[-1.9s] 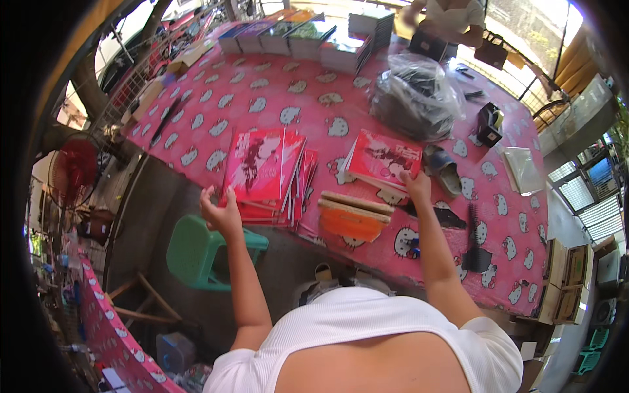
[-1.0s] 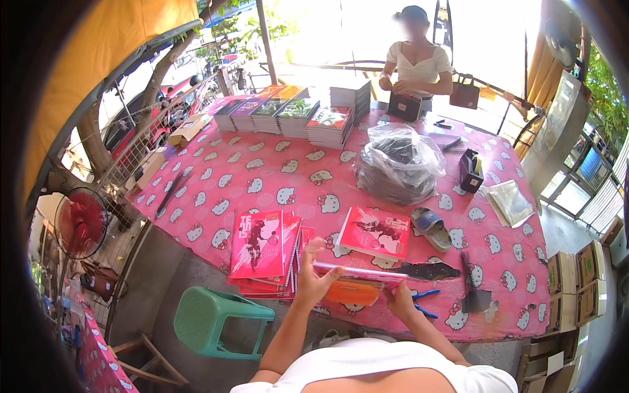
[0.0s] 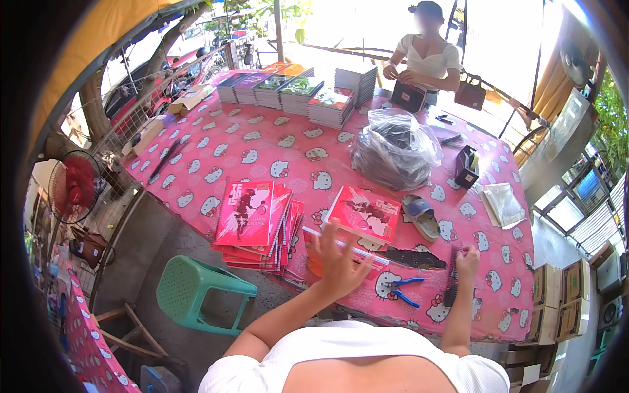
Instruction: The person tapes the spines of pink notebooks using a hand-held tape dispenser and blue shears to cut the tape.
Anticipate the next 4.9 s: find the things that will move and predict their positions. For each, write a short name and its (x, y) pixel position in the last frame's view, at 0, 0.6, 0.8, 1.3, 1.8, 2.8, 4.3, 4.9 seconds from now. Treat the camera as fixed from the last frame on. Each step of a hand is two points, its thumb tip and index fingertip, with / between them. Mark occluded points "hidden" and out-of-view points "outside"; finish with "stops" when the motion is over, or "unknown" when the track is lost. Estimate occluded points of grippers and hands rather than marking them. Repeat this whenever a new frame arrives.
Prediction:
blue slide sandal: (421, 216) (421, 216) (421, 216) (421, 216) (421, 216) (443, 244) (348, 215) (425, 197)
black spiral binding coil: (454, 265) (415, 261) (416, 264) (412, 263) (411, 261) hidden hidden hidden
left hand: (368, 252)/(352, 225) (383, 264)/(378, 258) (382, 265)/(377, 259) (386, 262)/(380, 257) (380, 260)/(379, 257) (372, 267)/(366, 255) (321, 234)/(309, 218) (316, 228)/(313, 220)
right hand: (461, 251)/(466, 249) (398, 251)/(398, 252) (392, 259)/(392, 257) (393, 264)/(394, 260) (392, 262)/(396, 253) (418, 248)/(411, 237) (353, 229)/(346, 212) (418, 216)/(429, 207)

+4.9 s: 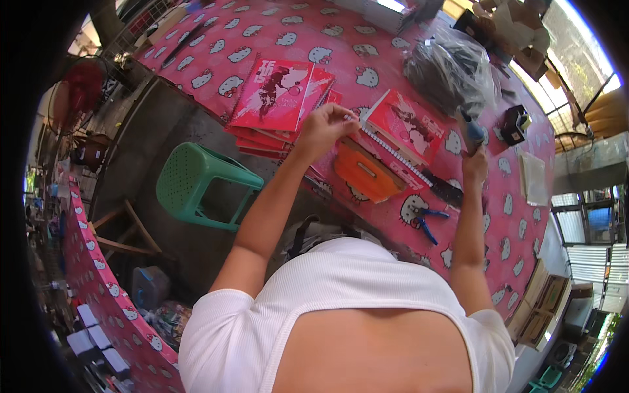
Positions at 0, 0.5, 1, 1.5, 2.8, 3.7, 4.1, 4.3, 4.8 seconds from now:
pink notebook: (391, 157) (416, 150) (409, 157) (419, 172) (421, 161) (271, 94) stops
pink notebook: (405, 126) (405, 126) (405, 126) (405, 126) (405, 126) (408, 131) (411, 113) (405, 152) (369, 159)
blue slide sandal: (470, 132) (474, 153) stops
blue-handled cutters: (427, 221) (427, 221) (427, 221) hidden (425, 209) (464, 221) stops
left hand: (355, 124)/(353, 115) (419, 137)/(420, 118) (411, 148)/(416, 125) (410, 168)/(417, 151) (397, 139)/(399, 126) (311, 99)/(296, 68) (366, 108)/(362, 97) (362, 131)/(363, 114) (359, 154)/(337, 120)
right hand: (457, 149)/(470, 143) (431, 154)/(431, 135) (411, 163)/(422, 147) (421, 185)/(438, 160) (425, 219)/(422, 205) (428, 146)/(438, 149) (428, 156)/(441, 142) (415, 184)/(427, 171) (410, 199)/(427, 177)

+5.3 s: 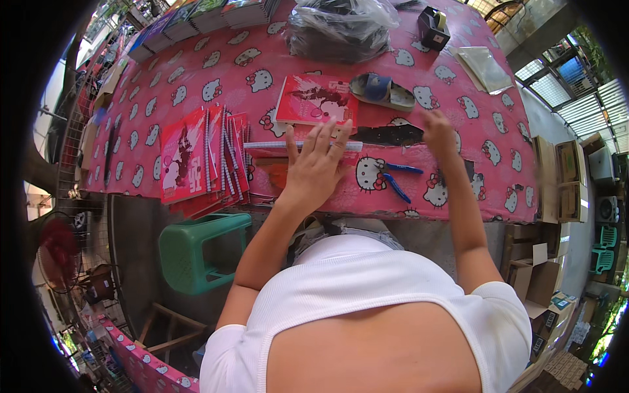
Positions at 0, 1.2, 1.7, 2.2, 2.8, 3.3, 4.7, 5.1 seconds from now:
pink notebook: (301, 148) (300, 148) (300, 151) (300, 152) (298, 159) (301, 152) (316, 142) (291, 136)
blue slide sandal: (382, 91) (382, 91) (382, 91) (382, 91) (382, 91) (407, 125) (285, 117) (396, 82)
black spiral binding coil: hidden (389, 151) (388, 153) (386, 155) (375, 155) (378, 150) (309, 139) (285, 135)
left hand: (350, 162)/(346, 122) (352, 154)/(340, 144) (353, 155)/(339, 146) (347, 158)/(340, 150) (345, 163)/(338, 151) (341, 158)/(329, 147) (267, 149)/(254, 132) (251, 131)/(237, 125)
right hand: (421, 122)/(417, 112) (369, 157)/(367, 144) (370, 157)/(368, 145) (362, 157)/(364, 143) (374, 129)/(373, 118) (382, 129)/(376, 111) (314, 120)/(298, 104) (401, 101)/(414, 80)

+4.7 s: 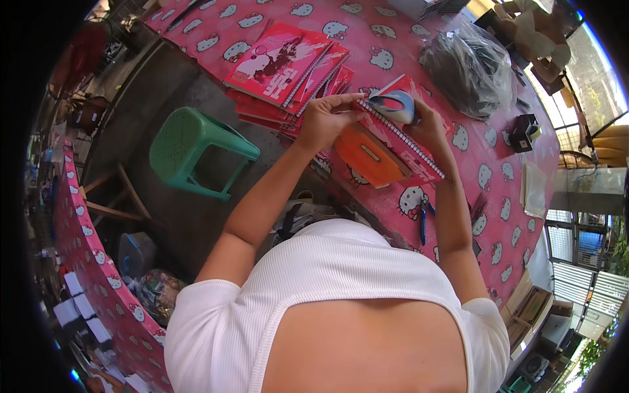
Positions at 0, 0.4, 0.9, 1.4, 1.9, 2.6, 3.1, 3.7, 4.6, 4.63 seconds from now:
pink notebook: (398, 143) (406, 128) (378, 129) (377, 131) (267, 62) (276, 63) stops
pink notebook: (425, 108) (425, 108) (425, 108) (425, 108) (425, 108) (434, 107) (385, 146) (407, 145) (399, 143) (398, 143)
blue slide sandal: (393, 106) (476, 149) (483, 154) stops
blue-handled cutters: (425, 214) (425, 214) (423, 213) (402, 206) (448, 214) stops
black spiral binding coil: (401, 139) (419, 126) (410, 158) (412, 160) (303, 74) hidden hidden hidden hidden hidden
left hand: (361, 117)/(362, 95) (395, 98)/(389, 83) (389, 176)/(387, 164) (384, 169)/(387, 165) (221, 70)/(213, 81) (364, 91)/(349, 69) (360, 138)/(342, 101) (414, 173)/(436, 139) (419, 182)/(420, 174) (419, 182)/(420, 174)
right hand: (407, 126)/(405, 104) (468, 165)/(489, 158) (411, 215)/(425, 200) (407, 200)/(391, 199) (426, 162)/(436, 167) (445, 141)/(459, 139) (397, 186)/(408, 168) (463, 191)/(468, 189) (450, 189)/(462, 174) (456, 187)/(470, 172)

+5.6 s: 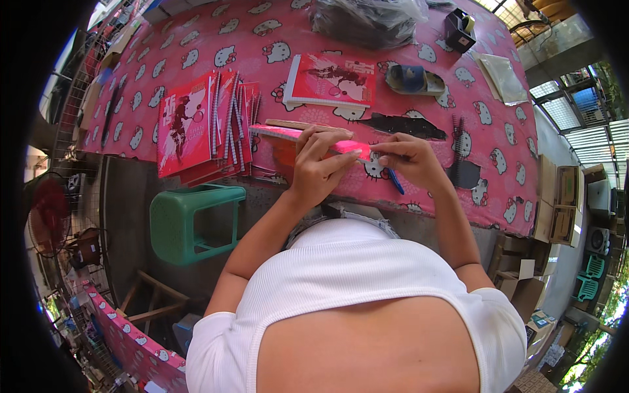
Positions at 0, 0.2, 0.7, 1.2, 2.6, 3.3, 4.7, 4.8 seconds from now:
pink notebook: (310, 140) (310, 142) (308, 137) (308, 130) (304, 132) (306, 130) (323, 124) (323, 121)
blue slide sandal: (415, 81) (415, 81) (415, 81) (415, 81) (415, 81) (401, 105) (337, 76) (308, 89)
black spiral binding coil: (403, 157) (402, 158) (402, 153) (395, 141) (378, 138) (386, 141) (321, 119) (325, 114)
left hand: (351, 160)/(356, 154) (350, 164)/(357, 156) (359, 153)/(361, 137) (354, 141)/(354, 131) (351, 141)/(345, 128) (348, 142)/(333, 133) (284, 119)/(267, 106) (281, 118)/(268, 104)
right hand: (380, 161)/(373, 147) (377, 165)/(373, 152) (383, 161)/(381, 149) (370, 145)/(374, 129) (384, 116)/(379, 102) (391, 119)/(392, 103) (332, 108)/(312, 85) (326, 108)/(310, 85)

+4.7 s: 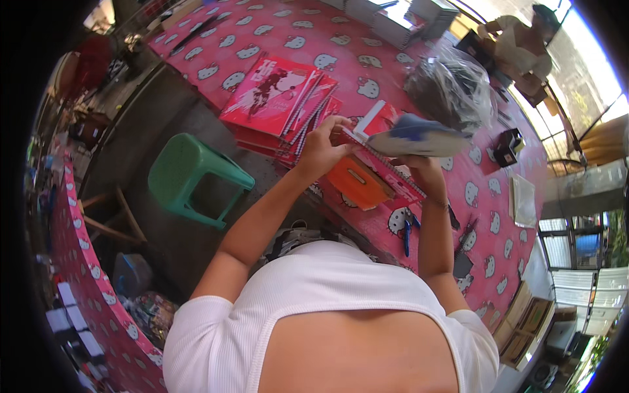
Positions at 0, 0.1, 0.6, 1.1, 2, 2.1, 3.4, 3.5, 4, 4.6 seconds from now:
pink notebook: (384, 167) (386, 164) (388, 167) (395, 178) (388, 175) (387, 174) (381, 175) (382, 171) (380, 173) (241, 68)
blue slide sandal: (418, 138) (389, 134) (461, 164) (452, 176) stops
black spiral binding coil: (385, 162) (391, 160) (388, 163) (398, 172) (401, 173) (400, 174) (403, 179) (406, 183) (402, 182) (277, 82)
left hand: (358, 144)/(350, 126) (357, 142)/(352, 125) (353, 143)/(357, 130) (361, 151)/(362, 142) (364, 157)/(369, 145) (363, 157)/(368, 146) (352, 158)/(356, 150) (353, 158)/(355, 148) (357, 159)/(358, 148) (286, 30)/(287, 22)
right hand: (396, 159)/(391, 132) (389, 156)/(388, 131) (452, 177)/(471, 172) (351, 164)/(394, 131) (374, 156)/(382, 152) (369, 156)/(380, 151) (362, 159)/(364, 149) (362, 155)/(363, 147) (357, 146)/(362, 132) (424, 144)/(432, 140)

